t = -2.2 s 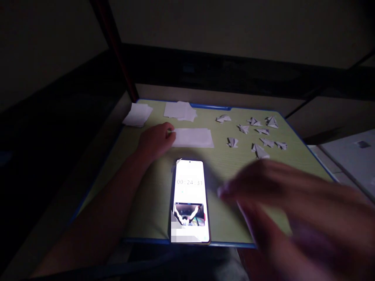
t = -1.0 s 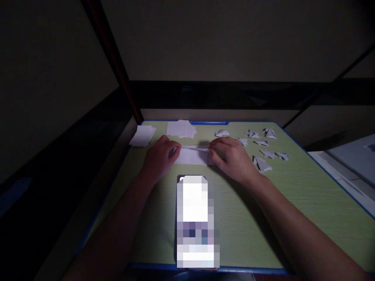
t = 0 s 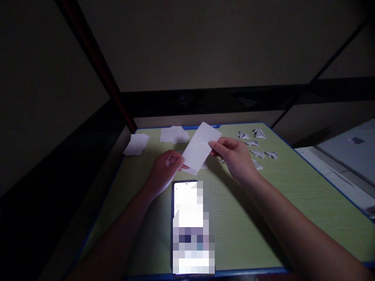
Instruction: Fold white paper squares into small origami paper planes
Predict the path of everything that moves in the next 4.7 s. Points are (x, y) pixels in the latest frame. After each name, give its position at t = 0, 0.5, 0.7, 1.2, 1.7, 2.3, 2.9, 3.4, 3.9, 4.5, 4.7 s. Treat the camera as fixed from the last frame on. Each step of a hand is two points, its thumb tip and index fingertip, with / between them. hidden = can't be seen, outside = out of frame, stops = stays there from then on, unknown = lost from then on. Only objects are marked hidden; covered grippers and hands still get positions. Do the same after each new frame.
white paper sheet: (200, 148) (194, 167) (191, 171) (189, 170) (191, 172) (193, 171) (193, 175) (194, 177) (184, 174) (190, 175) (195, 181)
left hand: (186, 159)/(183, 160) (188, 160)/(184, 166) (185, 157)/(184, 160) (183, 154)/(182, 160) (186, 154)/(180, 165) (180, 153)/(182, 157) (187, 154)/(187, 159) (190, 159)/(191, 158) (190, 157)/(188, 162) (193, 159)/(191, 166) (200, 166)/(198, 175)
right hand: (208, 143)/(212, 150) (197, 152)/(201, 160) (194, 156)/(197, 163) (192, 162)/(197, 164) (195, 158)/(199, 157) (196, 160)/(193, 154) (194, 171)/(182, 158) (192, 168)/(193, 153) (188, 168)/(192, 170) (198, 155)/(196, 154) (198, 155)/(196, 163)

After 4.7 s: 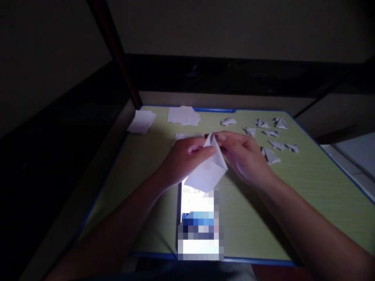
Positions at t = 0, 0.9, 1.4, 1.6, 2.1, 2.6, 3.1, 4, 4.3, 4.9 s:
white paper sheet: (208, 166) (208, 167) (208, 165) (210, 166) (211, 166) (211, 161) (212, 159) (211, 157) (210, 158) (211, 160)
left hand: (216, 150)/(211, 159) (217, 156)/(211, 165) (215, 153)/(212, 165) (216, 152)/(211, 166) (219, 156)/(207, 166) (214, 150)/(213, 160) (211, 149)/(214, 146) (211, 150)/(213, 141) stops
right hand: (216, 137)/(211, 146) (211, 143)/(208, 143) (214, 141)/(213, 141) (215, 141)/(216, 139) (218, 138)/(222, 139) (223, 133)/(225, 141) (224, 131)/(226, 139) (220, 134)/(219, 138) (221, 133)/(221, 138) (223, 132)/(226, 135)

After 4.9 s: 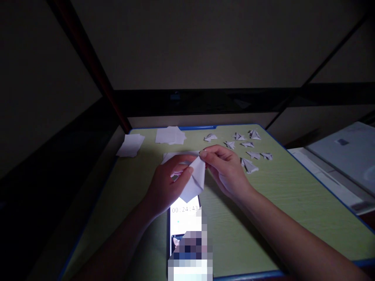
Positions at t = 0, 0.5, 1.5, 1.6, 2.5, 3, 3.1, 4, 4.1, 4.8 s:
right hand: (200, 154)/(203, 156) (201, 154)/(204, 157) (197, 157)/(200, 157) (198, 157)/(201, 158) (201, 155)/(201, 157) (202, 153)/(204, 161) (199, 155)/(201, 163) (197, 157)/(201, 166) (194, 159)/(198, 168) (192, 163)/(200, 169)

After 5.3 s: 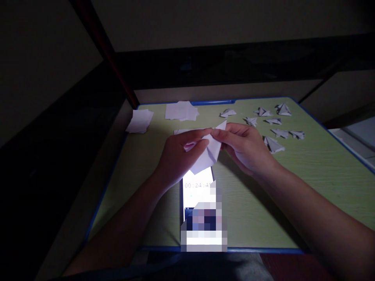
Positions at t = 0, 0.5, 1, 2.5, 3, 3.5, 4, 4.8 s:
white paper sheet: (209, 151) (205, 148) (201, 147) (200, 165) (202, 167) (206, 168) (212, 169) (217, 161)
left hand: (207, 143)/(214, 133) (204, 139)/(205, 139) (201, 136)/(199, 137) (199, 131)/(197, 137) (200, 135)/(195, 141) (204, 139)/(200, 144) (210, 142)/(204, 148) (214, 144)/(208, 152)
right hand: (209, 133)/(217, 142) (208, 133)/(216, 143) (205, 139)/(211, 144) (200, 157)/(205, 158) (201, 156)/(208, 159) (201, 149)/(211, 158) (204, 146)/(213, 157) (212, 131)/(217, 137)

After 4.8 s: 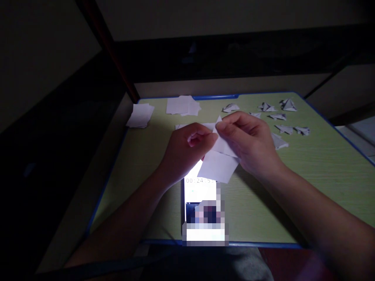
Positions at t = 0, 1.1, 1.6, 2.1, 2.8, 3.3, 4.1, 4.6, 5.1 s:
white paper sheet: (220, 156) (216, 164) (216, 155) (212, 148) (210, 147) (208, 145) (207, 144) (205, 148) (204, 145)
left hand: (217, 138)/(210, 146) (218, 146)/(206, 156) (217, 140)/(205, 153) (214, 138)/(206, 150) (210, 135)/(203, 146) (207, 133)/(198, 146) (207, 133)/(193, 149) (203, 130)/(195, 143) (207, 133)/(198, 144)
right hand: (215, 125)/(220, 131) (220, 126)/(226, 130) (216, 120)/(224, 136) (217, 120)/(223, 140) (212, 125)/(224, 144) (209, 130)/(223, 147) (211, 130)/(224, 145) (208, 136)/(222, 148) (211, 130)/(221, 144)

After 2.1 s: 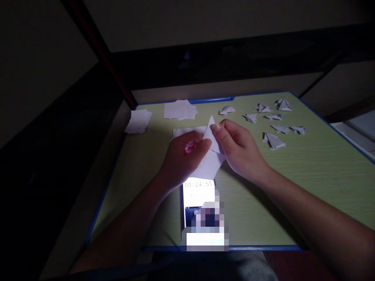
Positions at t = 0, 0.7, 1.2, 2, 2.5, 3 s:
white paper sheet: (209, 152) (206, 151) (205, 149) (204, 148) (202, 152) (201, 150)
left hand: (210, 143)/(203, 155) (206, 139)/(200, 150) (204, 138)/(195, 151) (203, 138)/(190, 154) (200, 134)/(192, 148) (203, 137)/(195, 148)
right hand: (212, 125)/(220, 144) (208, 130)/(221, 147) (205, 135)/(220, 150) (207, 134)/(221, 149) (205, 140)/(219, 152) (207, 135)/(218, 148)

